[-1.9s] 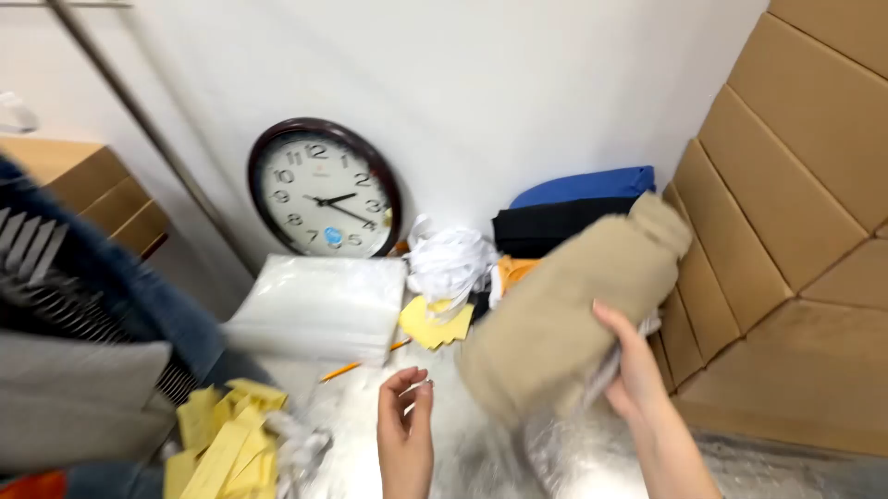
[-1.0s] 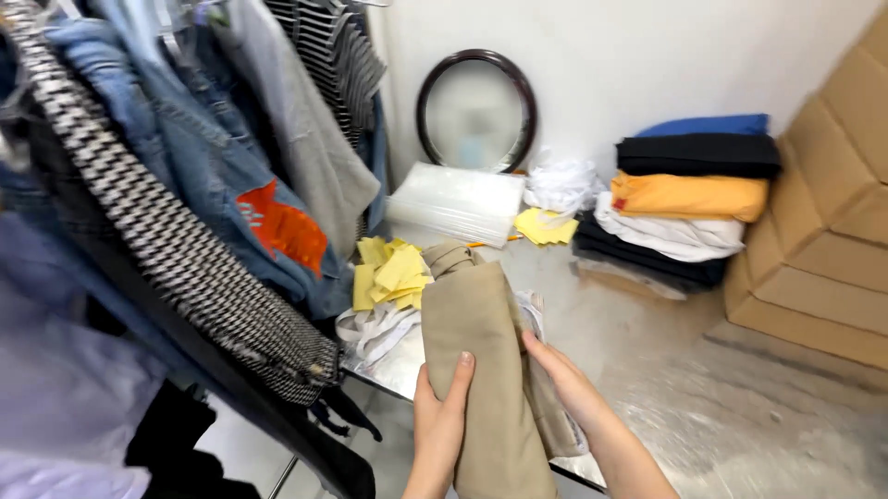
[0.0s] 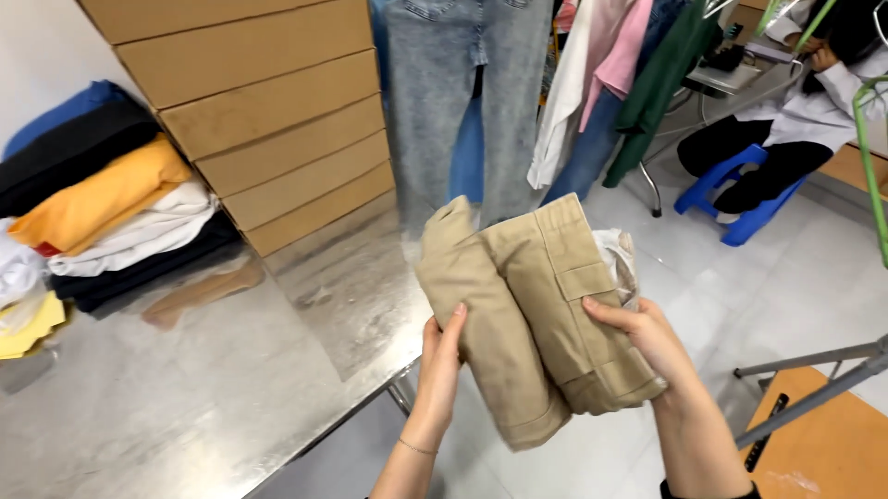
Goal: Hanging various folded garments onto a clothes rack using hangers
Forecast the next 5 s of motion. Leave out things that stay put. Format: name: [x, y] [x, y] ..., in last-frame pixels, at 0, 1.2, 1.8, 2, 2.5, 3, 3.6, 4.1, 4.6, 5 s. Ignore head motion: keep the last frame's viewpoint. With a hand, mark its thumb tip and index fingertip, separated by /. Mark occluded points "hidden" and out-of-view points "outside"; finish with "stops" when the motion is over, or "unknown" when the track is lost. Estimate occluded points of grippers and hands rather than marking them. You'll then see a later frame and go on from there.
khaki shorts: [534, 319] [514, 359] [503, 352] [532, 354] [530, 346] [541, 367] [598, 222] [627, 178] [617, 191] [631, 239]
left hand: [460, 306]/[463, 303] [458, 320]/[410, 280] [549, 374]/[498, 324] [562, 401]/[553, 390] [587, 413]/[536, 277] [434, 263]/[420, 279] [536, 85]/[526, 103] [602, 56]/[603, 74] [699, 34]/[705, 41] [567, 97]/[533, 115]
right hand: [584, 304]/[578, 302] [540, 267]/[529, 262] [508, 403]/[507, 302] [548, 369]/[542, 304] [582, 373]/[565, 306] [730, 294]/[718, 267] [790, 204]/[775, 179] [777, 198]/[759, 175] [671, 275]/[687, 260] [831, 280]/[825, 274]

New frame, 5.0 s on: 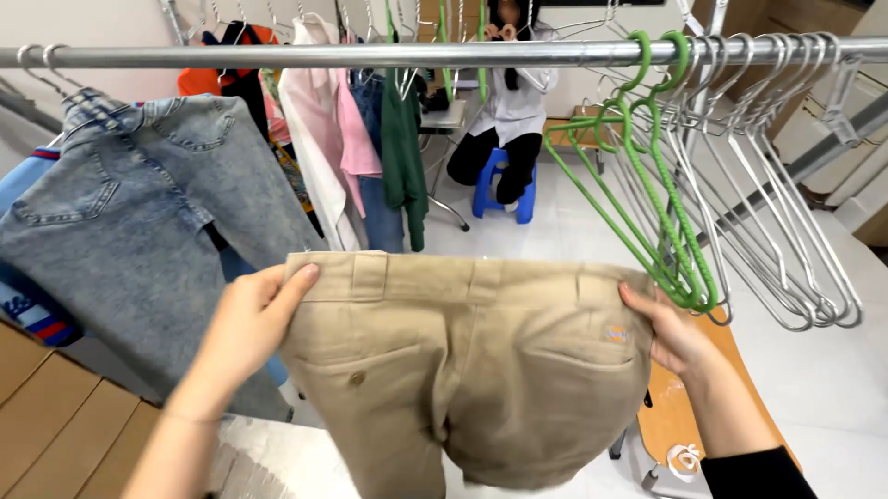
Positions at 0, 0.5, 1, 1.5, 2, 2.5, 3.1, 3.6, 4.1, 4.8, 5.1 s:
khaki shorts: [469, 363] [477, 299] [507, 380] [486, 353] [468, 329] [493, 331] [527, 343] [533, 340] [528, 340] [509, 318] [468, 439]
green plastic hanger: [627, 194] [627, 194] [627, 194] [627, 194] [602, 162] [587, 163] [478, 352] [502, 384] [441, 407] [446, 453] [439, 419]
left hand: [314, 270]/[286, 310] [510, 327]/[499, 292] [438, 336]/[354, 276] [436, 335]/[431, 311] [437, 314]/[435, 290] [441, 310]/[439, 291] [485, 302]/[479, 285] [475, 303]/[471, 273] [389, 338]/[398, 317] [345, 370]/[351, 382] [324, 360]/[330, 374]
right hand: [620, 290]/[611, 281] [519, 316]/[496, 327] [539, 315]/[532, 291] [616, 271]/[603, 247] [620, 211]/[648, 200] [610, 226]/[612, 244] [631, 357]/[578, 340] [577, 351]/[562, 309] [569, 298]/[548, 289] [560, 224]/[543, 229] [521, 340]/[519, 359]

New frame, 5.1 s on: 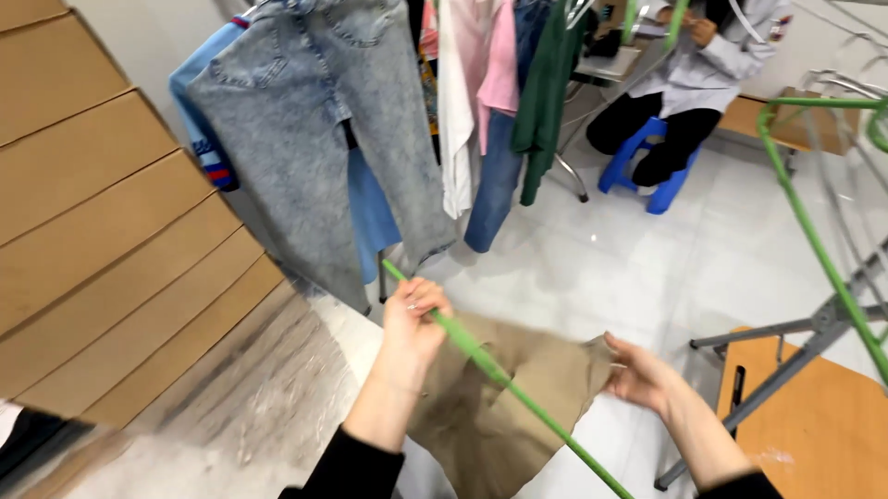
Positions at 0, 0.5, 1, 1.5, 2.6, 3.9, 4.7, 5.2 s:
khaki shorts: [513, 402] [544, 406] [550, 369] [464, 386] [528, 359] [419, 202] [372, 164] [386, 161]
green plastic hanger: [493, 371] [583, 309] [579, 275] [496, 285] [566, 273] [360, 94] [343, 60] [343, 24]
left hand: [407, 277]/[408, 291] [477, 305]/[492, 303] [457, 354]/[463, 349] [390, 384]/[405, 375] [426, 303]/[414, 340] [371, 148]/[393, 152] [298, 162]/[319, 164] [255, 243]/[286, 230]
right hand: [606, 334]/[595, 352] [614, 335]/[605, 325] [601, 266]/[607, 272] [552, 327]/[545, 338] [594, 282]/[589, 299] [361, 36]/[360, 29] [343, 31]/[345, 34] [357, 109]/[356, 105]

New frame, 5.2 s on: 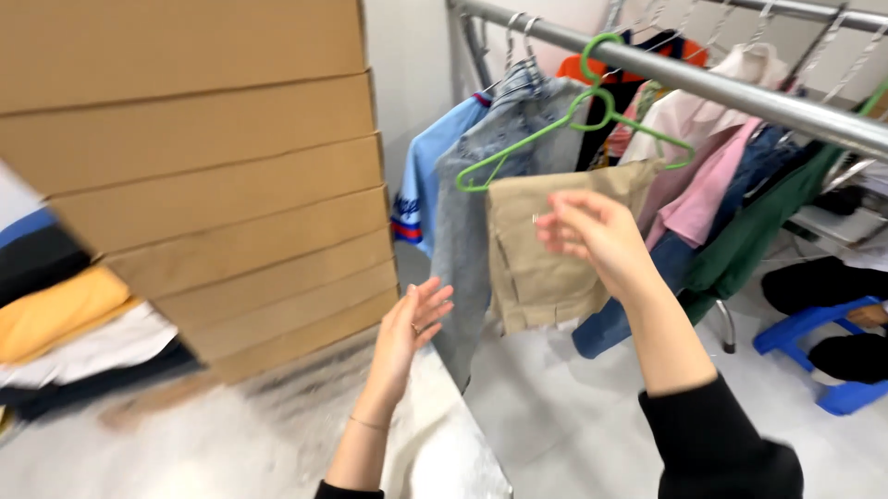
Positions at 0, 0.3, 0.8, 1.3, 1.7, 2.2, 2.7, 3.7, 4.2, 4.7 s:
black T-shirt: [39, 259] [39, 259] [39, 259] [39, 259] [39, 259] [39, 259] [35, 264] outside outside outside
left hand: [412, 286]/[436, 279] [230, 385]/[273, 354] outside outside outside outside outside outside outside outside
right hand: [554, 205]/[551, 197] [500, 319]/[487, 311] [318, 438]/[310, 435] outside [84, 404]/[90, 399] [140, 248]/[198, 233] [53, 228]/[114, 227] outside outside outside

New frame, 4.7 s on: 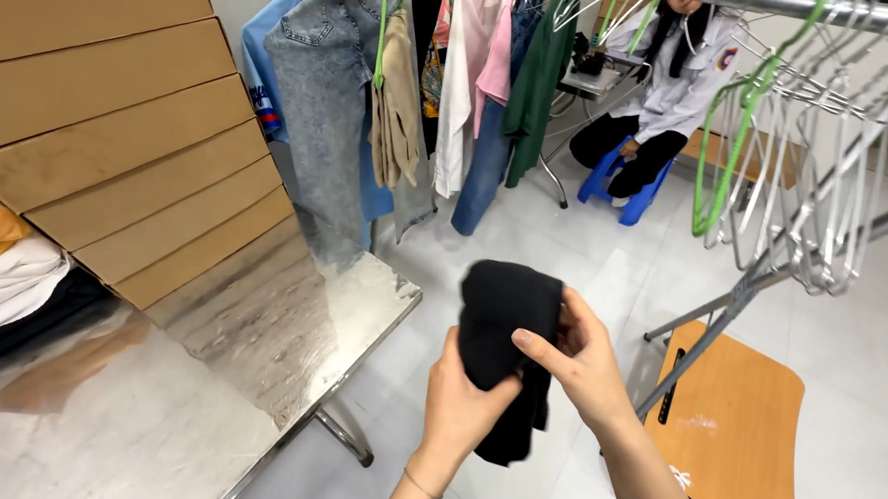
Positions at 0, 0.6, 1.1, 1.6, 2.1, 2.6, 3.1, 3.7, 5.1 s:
black T-shirt: [508, 340] [442, 234] [478, 227] [537, 211] [534, 211] [475, 240] [466, 230] [513, 266] [498, 279]
left hand: [521, 372]/[488, 339] [431, 197]/[397, 193] [453, 203]/[453, 193] [453, 182]/[459, 200] [447, 169]/[466, 175] [518, 207]/[502, 183] [441, 126]/[459, 132] [510, 278]/[511, 273] [511, 292]/[493, 263]
right hand: [515, 332]/[525, 290] [457, 196]/[443, 200] [494, 204]/[479, 213] [612, 201]/[604, 196] [639, 173]/[628, 169] [459, 204]/[430, 183] [483, 326]/[483, 332] [533, 198]/[513, 216] [507, 245]/[490, 258]

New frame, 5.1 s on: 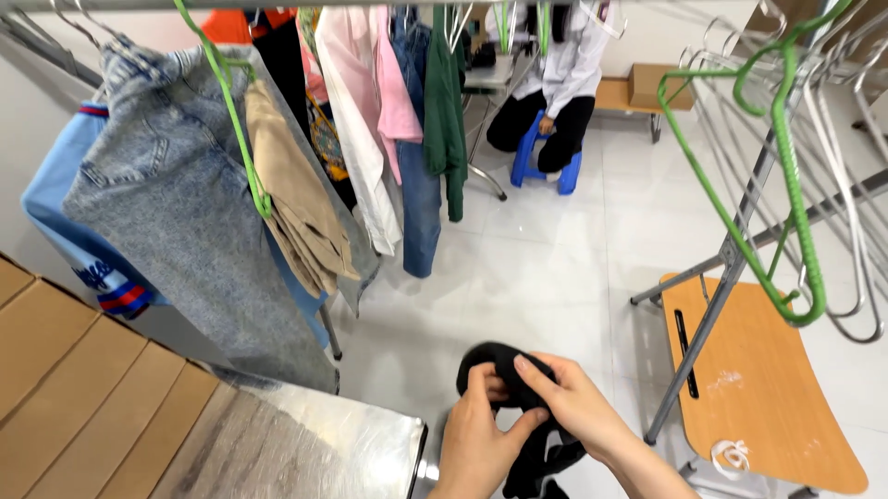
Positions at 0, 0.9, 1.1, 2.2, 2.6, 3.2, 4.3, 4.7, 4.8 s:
black T-shirt: [520, 402] [518, 369] [507, 381] [497, 328] [420, 346] [406, 305] [528, 403] [468, 402] [467, 411]
green plastic hanger: [749, 159] [749, 159] [749, 159] [614, 203] [571, 298] [512, 319] [675, 306] [524, 328] [535, 338]
left hand: [544, 414]/[502, 376] [469, 343]/[485, 349] [432, 336]/[449, 338] [454, 256]/[459, 271] [372, 239]/[377, 235] [453, 293]/[459, 292] [522, 338]/[461, 352] [411, 366]/[349, 385] [417, 372]/[360, 388]
right hand: [516, 358]/[499, 378] [578, 352]/[565, 342] [563, 373]/[547, 362] [667, 311]/[668, 309] [658, 399]/[647, 383] [573, 388]/[568, 391] [579, 407]/[599, 383] [656, 368]/[656, 365] [653, 363]/[652, 358]

